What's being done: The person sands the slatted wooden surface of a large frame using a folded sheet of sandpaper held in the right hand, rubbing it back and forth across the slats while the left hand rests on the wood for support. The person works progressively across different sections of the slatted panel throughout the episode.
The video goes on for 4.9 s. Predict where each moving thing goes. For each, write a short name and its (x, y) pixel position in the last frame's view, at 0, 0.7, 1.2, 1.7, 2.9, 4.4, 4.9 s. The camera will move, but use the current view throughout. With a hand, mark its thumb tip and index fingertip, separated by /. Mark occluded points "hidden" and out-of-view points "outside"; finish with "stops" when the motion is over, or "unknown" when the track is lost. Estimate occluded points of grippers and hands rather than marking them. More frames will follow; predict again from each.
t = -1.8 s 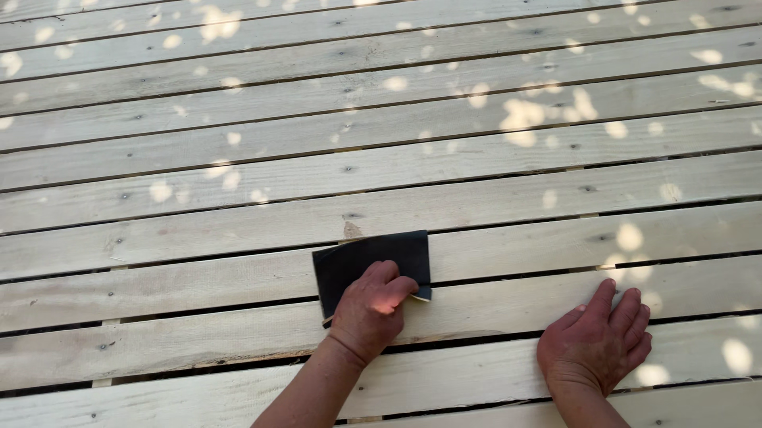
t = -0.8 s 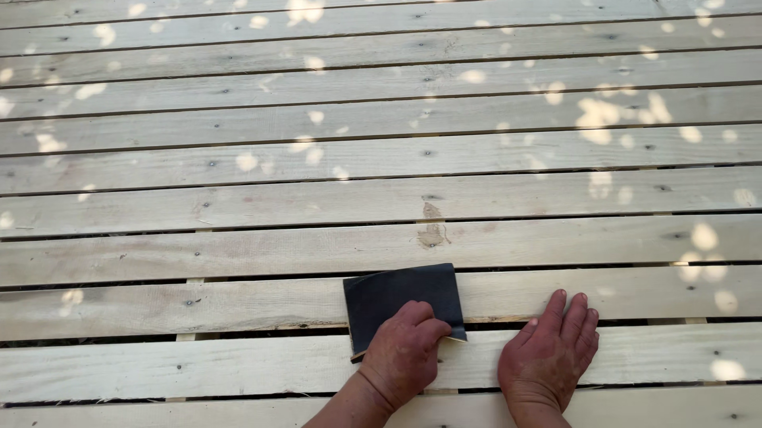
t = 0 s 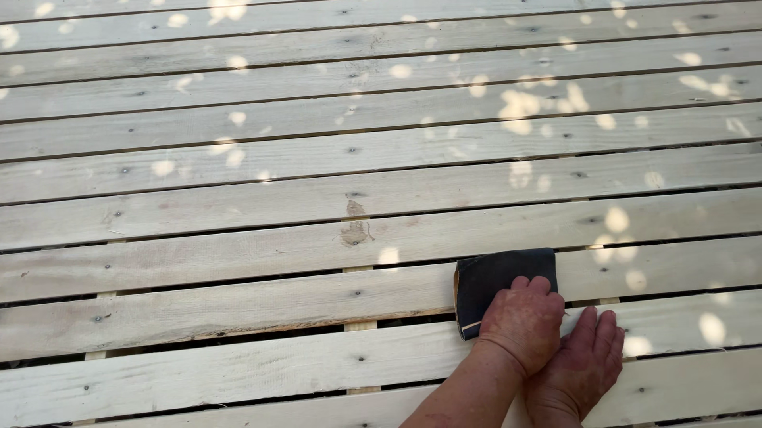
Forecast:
folded black sandpaper sheet: (506, 290) (416, 299) (424, 297) (353, 300) (307, 311) (103, 335) (168, 323)
left hand: (547, 323)/(549, 318) (442, 334)/(451, 327) (447, 328)/(457, 324) (384, 333)/(387, 325) (329, 348)/(339, 338) (137, 351)/(145, 344) (189, 348)/(199, 343)
right hand: (549, 336)/(594, 312) (557, 337)/(586, 312) (537, 339)/(564, 311) (424, 335)/(456, 308) (433, 329)/(471, 307) (451, 325)/(479, 306) (464, 321)/(491, 305)

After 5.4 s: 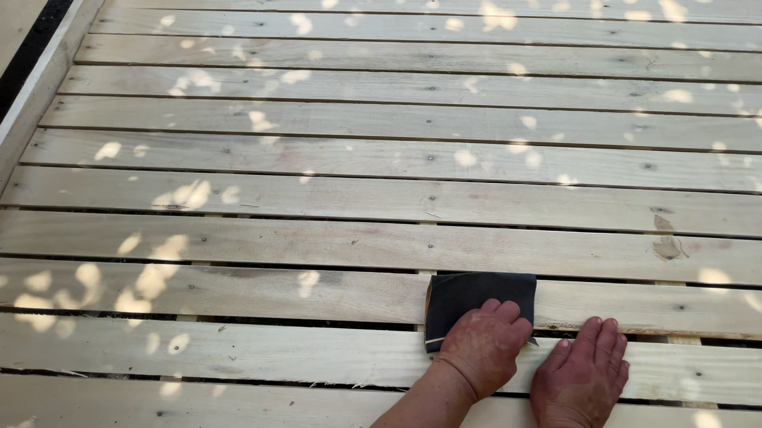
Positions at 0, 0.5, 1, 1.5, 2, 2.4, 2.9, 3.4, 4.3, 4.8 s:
folded black sandpaper sheet: (480, 310) (339, 306) (227, 304) (231, 306) (262, 307) (363, 312) (380, 310) (280, 302) (79, 289) (74, 293)
left hand: (506, 349)/(515, 343) (363, 340)/(370, 334) (261, 326)/(263, 323) (257, 334)/(263, 333) (287, 331)/(295, 337) (381, 344)/(389, 345) (406, 347)/(411, 345) (303, 328)/(310, 330) (119, 310)/(121, 307) (111, 318)/(111, 315)
right hand: (564, 340)/(598, 321) (442, 331)/(473, 306) (456, 336)/(481, 308) (451, 336)/(477, 307) (440, 339)/(467, 309) (441, 338)/(468, 310) (430, 337)/(466, 308) (451, 332)/(476, 304) (308, 307)/(338, 279) (319, 313)/(349, 283)

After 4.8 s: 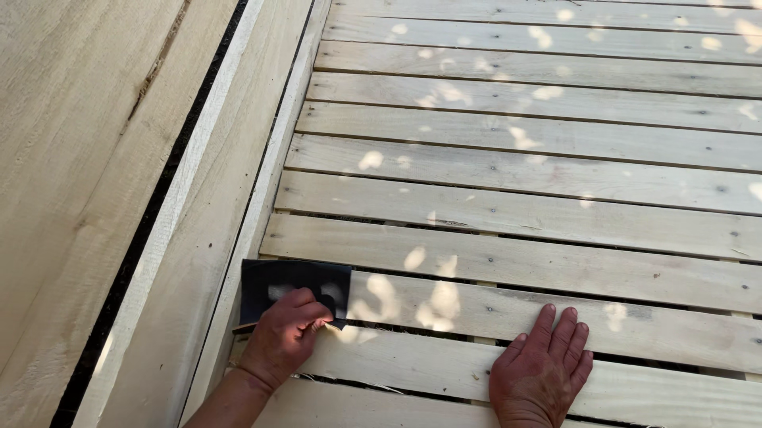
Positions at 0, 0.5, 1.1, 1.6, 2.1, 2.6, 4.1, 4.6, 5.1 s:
folded black sandpaper sheet: (294, 295) (341, 303) (397, 304) (418, 307) (404, 305) (324, 295) (418, 308) (391, 305) (434, 314)
left hand: (325, 323)/(329, 320) (365, 323)/(373, 323) (425, 326)/(429, 327) (439, 336)/(451, 338) (422, 343)/(432, 347) (320, 336)/(337, 319) (426, 340)/(442, 336) (410, 346)/(421, 342) (454, 350)/(462, 349)
right hand: (522, 335)/(555, 306) (522, 336)/(554, 308) (522, 336)/(547, 306) (520, 333)/(535, 311) stops

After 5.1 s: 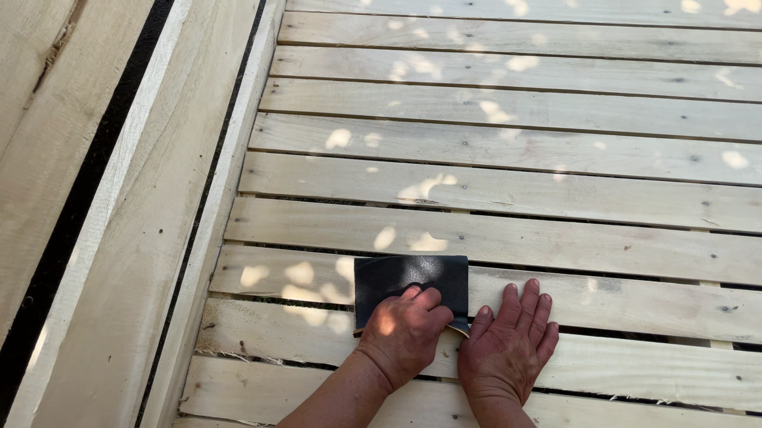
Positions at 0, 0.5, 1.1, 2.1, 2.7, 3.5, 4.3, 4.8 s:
folded black sandpaper sheet: (411, 294) (393, 302) (309, 288) (343, 284) (316, 280) (299, 283) (315, 279) (340, 282)
left hand: (431, 328)/(438, 327) (435, 336)/(438, 329) (330, 314)/(343, 317) (366, 315)/(381, 316) (344, 303)/(352, 309) (326, 312)/(340, 311) (342, 304)/(352, 309) (364, 305)/(377, 314)

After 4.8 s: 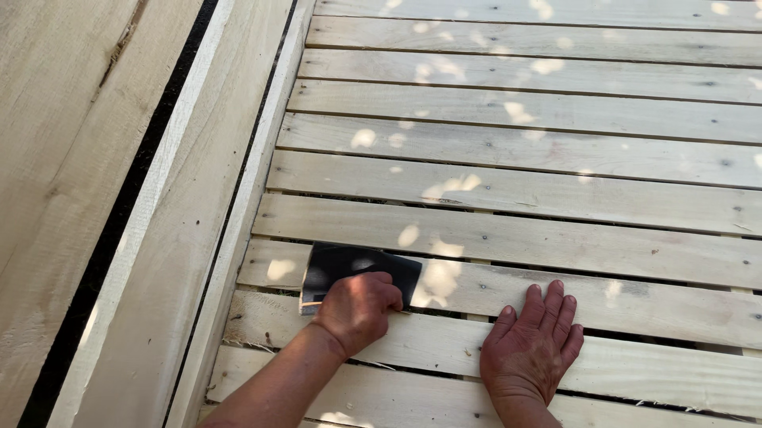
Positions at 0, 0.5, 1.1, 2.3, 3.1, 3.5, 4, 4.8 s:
folded black sandpaper sheet: (361, 281) (395, 285) (360, 282) (336, 285) (318, 331) (375, 341) (324, 336) (339, 331)
left hand: (384, 304)/(396, 313) (417, 313)/(428, 316) (383, 308)/(395, 311) (360, 303)/(371, 302) (338, 370)/(356, 362) (404, 389)/(407, 383) (345, 382)/(353, 378) (353, 369)/(362, 371)

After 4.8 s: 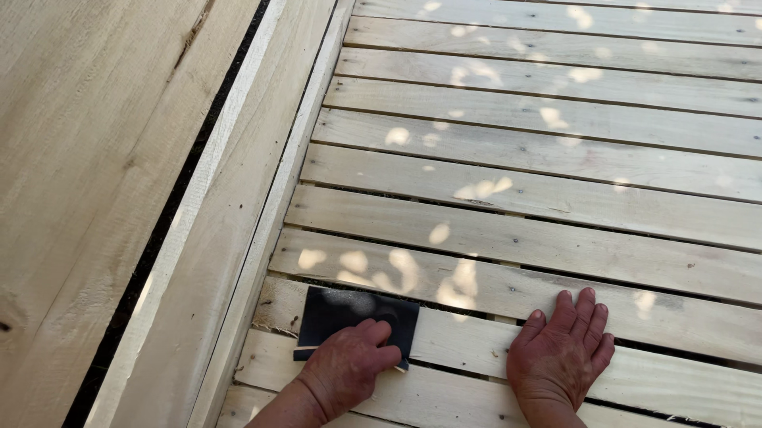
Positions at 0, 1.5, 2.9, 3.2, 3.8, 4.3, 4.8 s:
folded black sandpaper sheet: (357, 327) (357, 323) (356, 236) stops
left hand: (371, 366)/(380, 368) (379, 369)/(391, 370) (395, 347)/(415, 327) (400, 363)/(410, 354) (376, 332)/(373, 333) (354, 314)/(358, 323) (370, 322)/(369, 332)

